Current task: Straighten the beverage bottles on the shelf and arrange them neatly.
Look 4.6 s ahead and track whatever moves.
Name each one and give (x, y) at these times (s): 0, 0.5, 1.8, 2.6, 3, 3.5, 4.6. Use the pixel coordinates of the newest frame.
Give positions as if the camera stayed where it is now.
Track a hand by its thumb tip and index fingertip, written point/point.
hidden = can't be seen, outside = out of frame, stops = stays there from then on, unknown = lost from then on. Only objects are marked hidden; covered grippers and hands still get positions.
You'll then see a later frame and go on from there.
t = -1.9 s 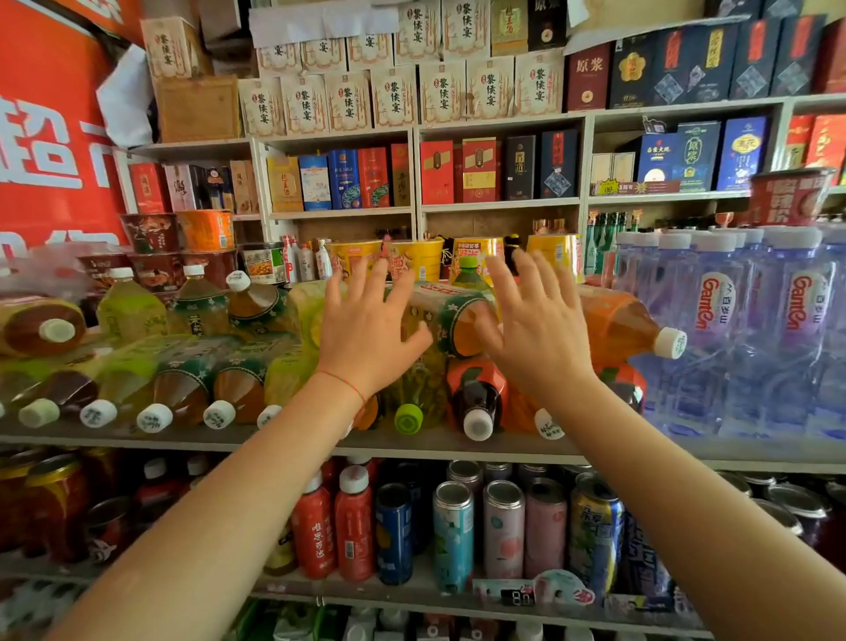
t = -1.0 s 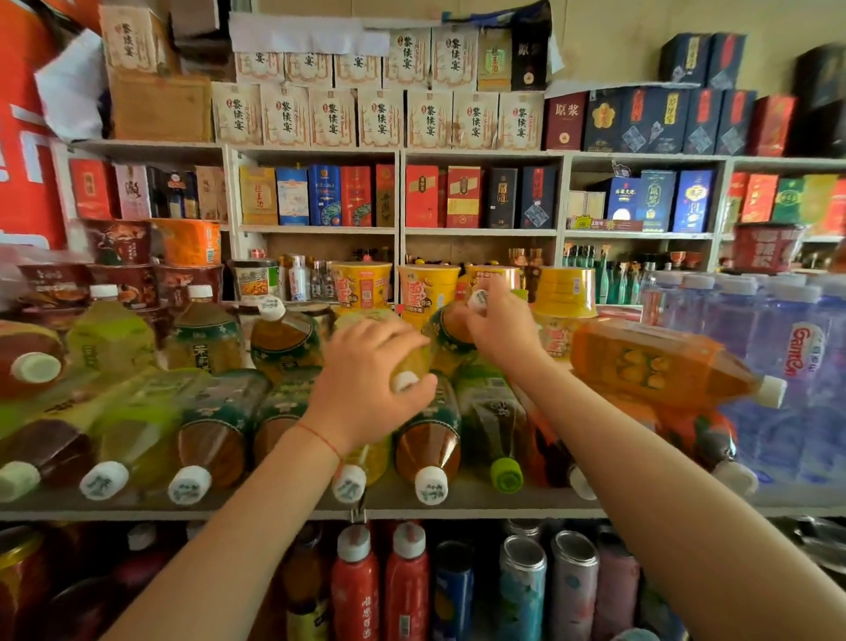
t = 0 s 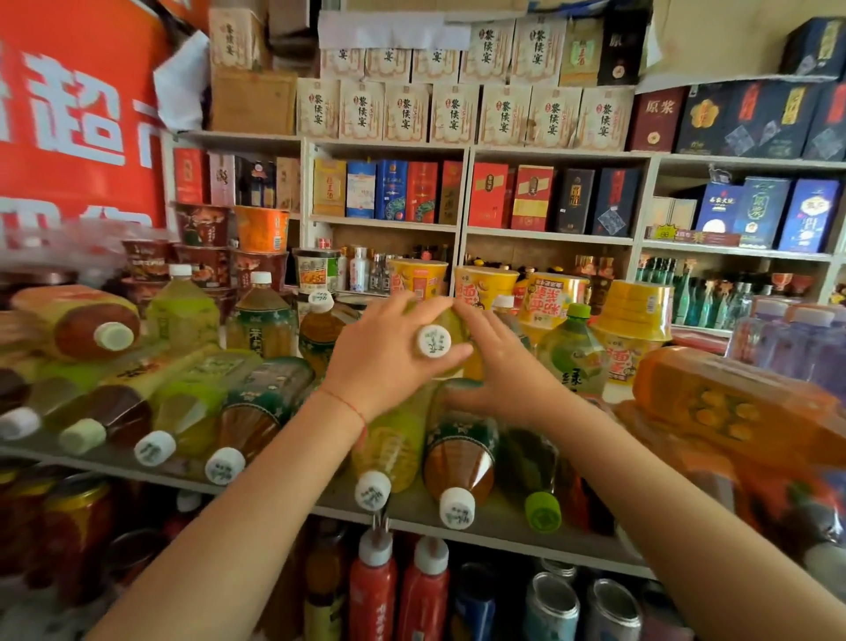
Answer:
light green tea bottle: (430, 337) (434, 318) (431, 335) stops
dark-green-label tea bottle: (324, 333) (324, 333) (330, 334) (354, 339) (359, 329) stops
yellow-label tea bottle: (73, 321) (73, 321) (73, 321) (73, 321) (103, 322) (140, 287) (125, 298)
left hand: (468, 342)/(449, 295) (409, 361)/(401, 347) (297, 367)/(294, 369) (263, 358)/(277, 360) (100, 290)/(113, 289) (138, 318)/(114, 244) (106, 289)/(128, 267)
right hand: (441, 394)/(449, 299) (421, 326)/(460, 272) (309, 312)/(334, 289) (323, 272)/(347, 269) (90, 351)/(144, 311) (117, 260)/(151, 257) (90, 241)/(121, 245)

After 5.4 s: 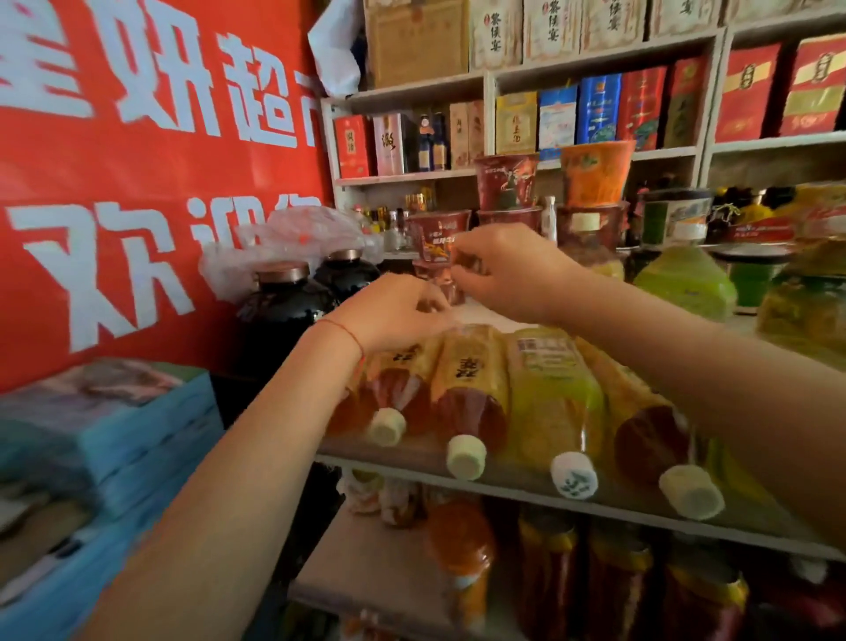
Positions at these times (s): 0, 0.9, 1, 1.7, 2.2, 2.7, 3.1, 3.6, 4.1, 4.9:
yellow-label tea bottle: (346, 403) (313, 380) (300, 380) (323, 319) (346, 308) (353, 261) stops
yellow-label tea bottle: (399, 375) (399, 375) (399, 375) (399, 375) (399, 375) (398, 379) (378, 360) (295, 330) (333, 328) (319, 325)
left hand: (462, 313)/(455, 327) (296, 325)/(317, 332) (300, 333)/(319, 334) (331, 345)/(320, 300) (364, 345)/(350, 300) (363, 392)/(375, 324) (383, 415)/(374, 376) (279, 244)/(286, 230) (351, 308)/(315, 241) (375, 326)/(371, 283)
right hand: (455, 267)/(460, 278) (243, 338)/(288, 305) (250, 400)/(270, 336) (286, 251)/(323, 260) (343, 282)/(374, 282) (379, 323)/(419, 342) (414, 333)/(402, 327) (263, 361)/(332, 286) (313, 342)/(373, 311) (437, 336)/(466, 326)

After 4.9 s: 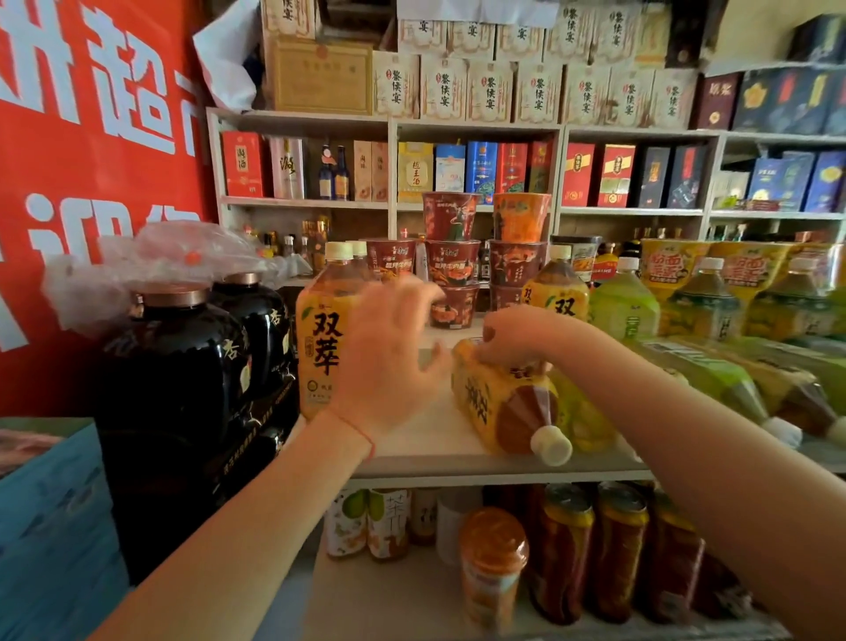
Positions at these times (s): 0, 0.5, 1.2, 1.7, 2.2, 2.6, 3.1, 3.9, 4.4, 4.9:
yellow-label tea bottle: (555, 288) (555, 288) (555, 288) (549, 308) (531, 309) (526, 311) (524, 291) stops
yellow-label tea bottle: (505, 397) (514, 374) (439, 340) (433, 340) (427, 343) (420, 340) stops
light green tea bottle: (584, 416) (584, 416) (584, 416) (584, 416) (584, 416) (584, 416) (565, 350) (550, 349) (543, 345) (512, 331)
yellow-label tea bottle: (649, 380) (649, 380) (649, 380) (649, 380) (649, 380) (649, 380) (649, 380) (662, 390) (619, 336) (567, 336)
left hand: (449, 335)/(442, 294) (543, 435)/(521, 407) (414, 287)/(393, 276) (465, 306)/(442, 257) (449, 309)/(436, 275) (642, 483)/(642, 382) (588, 281)/(574, 292) (568, 331)/(545, 290) (572, 351)/(541, 283) (528, 345)/(512, 291)
right hand: (476, 347)/(489, 338) (523, 348)/(484, 340) (413, 326)/(434, 288) (526, 265)/(527, 232) (511, 308)/(517, 266) (540, 297)/(511, 269) (593, 326)/(574, 325) (683, 440)/(621, 365) (611, 254)/(609, 264) (551, 240)/(555, 260)

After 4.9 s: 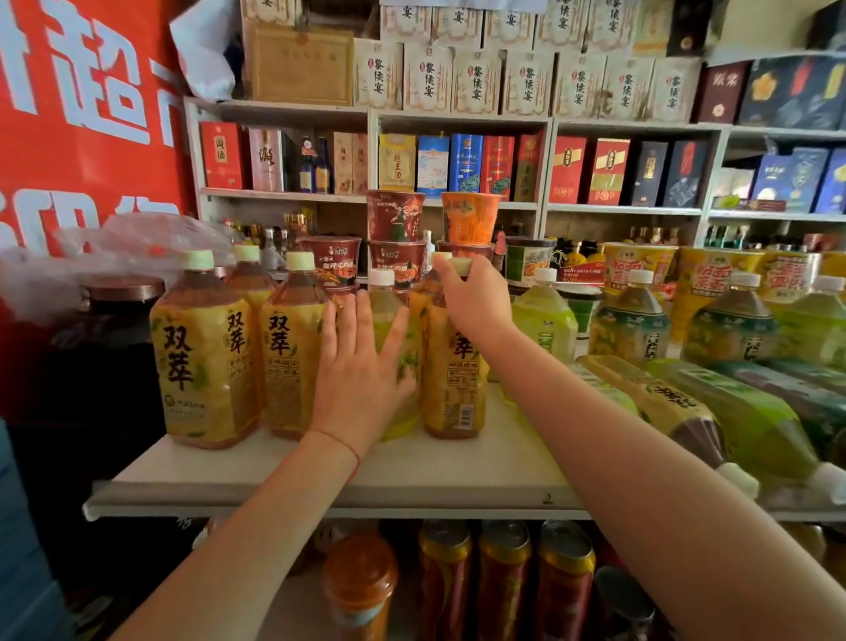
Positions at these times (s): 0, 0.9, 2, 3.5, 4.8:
light green tea bottle: (601, 397) (605, 414) (527, 358) (517, 363) (517, 363)
yellow-label tea bottle: (664, 412) (657, 431) (640, 439) (602, 361) (601, 359)
light green tea bottle: (743, 420) (743, 420) (743, 420) (743, 420) (749, 378)
left hand: (410, 364)/(397, 305) (621, 453)/(623, 404) (557, 407)/(505, 337) (636, 343)/(602, 273) (826, 350)/(776, 321)
right hand: (441, 251)/(455, 272) (637, 368)/(621, 372) (509, 356)/(545, 328) (592, 383)/(633, 372) (769, 429)/(733, 326)

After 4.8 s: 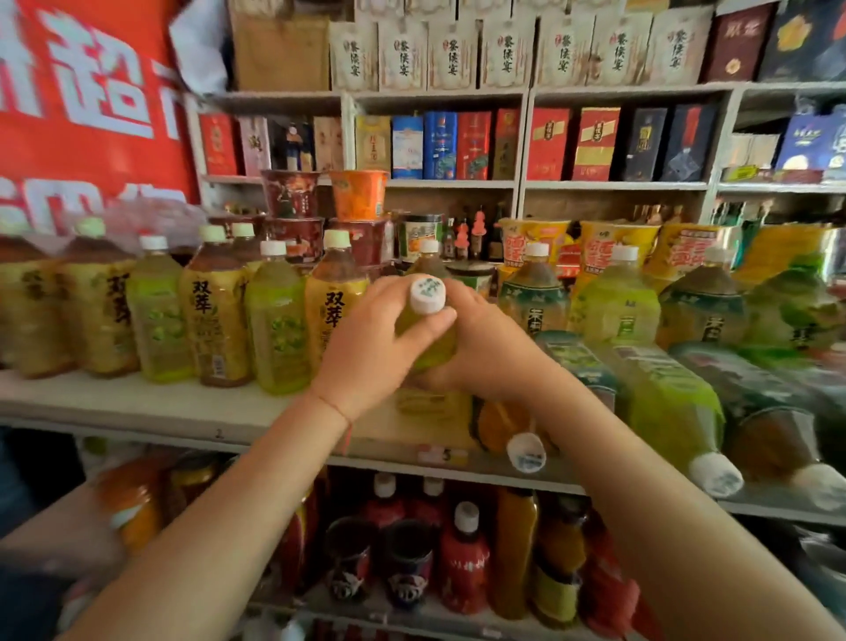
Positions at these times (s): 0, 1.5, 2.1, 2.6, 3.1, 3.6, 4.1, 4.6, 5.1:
light green tea bottle: (426, 337) (397, 335) stops
dark-green-label tea bottle: (502, 420) (487, 355) (467, 334) (475, 312) stops
dark-green-label tea bottle: (582, 373) (582, 373) (582, 373) (580, 399) (598, 369) (573, 355) (582, 348) (573, 349) (554, 337)
light green tea bottle: (665, 403) (665, 403) (665, 403) (665, 403) (665, 403) (661, 428) (658, 415) (641, 379) (644, 375)
left hand: (450, 307)/(439, 280) (515, 297)/(501, 284) (477, 335)/(484, 305) (594, 477)/(611, 426) (618, 299)/(582, 288) (585, 369)/(528, 278) (587, 366)/(542, 289) (572, 373)/(538, 294) (549, 390)/(514, 361)
right hand: (403, 383)/(418, 287) (475, 394)/(494, 282) (493, 332)/(495, 316) (597, 353)/(556, 359) (584, 405)/(582, 288) (617, 417)/(598, 371) (653, 468)/(614, 387) (628, 308)/(638, 272) (636, 347)/(644, 274)

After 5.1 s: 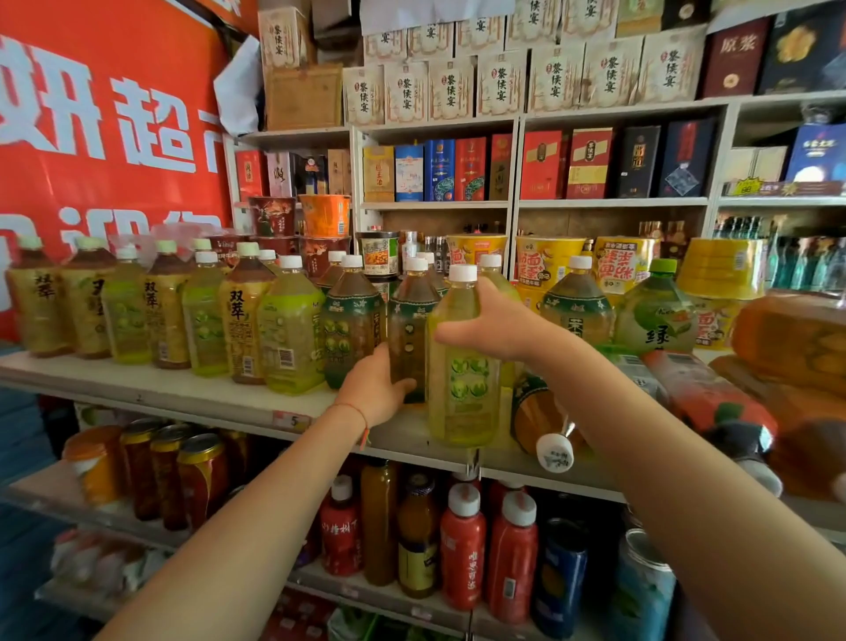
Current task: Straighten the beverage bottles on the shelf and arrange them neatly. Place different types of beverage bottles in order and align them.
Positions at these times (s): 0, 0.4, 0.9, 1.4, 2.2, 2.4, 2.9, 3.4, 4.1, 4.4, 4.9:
dark-green-label tea bottle: (352, 321) (353, 320) (369, 312) stops
dark-green-label tea bottle: (411, 330) (437, 274) stops
light green tea bottle: (464, 362) (433, 361) (386, 350) (347, 353) stops
dark-green-label tea bottle: (543, 416) (543, 416) (543, 416) (542, 413) (535, 362) (512, 358) (482, 337) stops
green-capped green tea bottle: (637, 375) (637, 375) (637, 375) (637, 375) (637, 375) (637, 375) (637, 375) (636, 405) (659, 376) (578, 365) (564, 340)
left hand: (413, 378)/(393, 354) (359, 363)/(374, 363) (403, 371)/(362, 291) (527, 457)/(535, 392) (532, 272)/(505, 299) (527, 300)/(498, 304) (498, 362)/(472, 287) (629, 468)/(660, 401) (668, 346)/(641, 313) (599, 324)/(558, 279) (554, 369)/(575, 311)
right hand: (427, 332)/(474, 275) (422, 346)/(449, 286) (378, 360)/(399, 293) (490, 323)/(475, 333) (519, 372)/(552, 335) (517, 364)/(534, 354) (537, 355)/(529, 358) (674, 370)/(610, 355) (633, 422)/(598, 305) (564, 378)/(586, 315) (619, 355)/(606, 357)

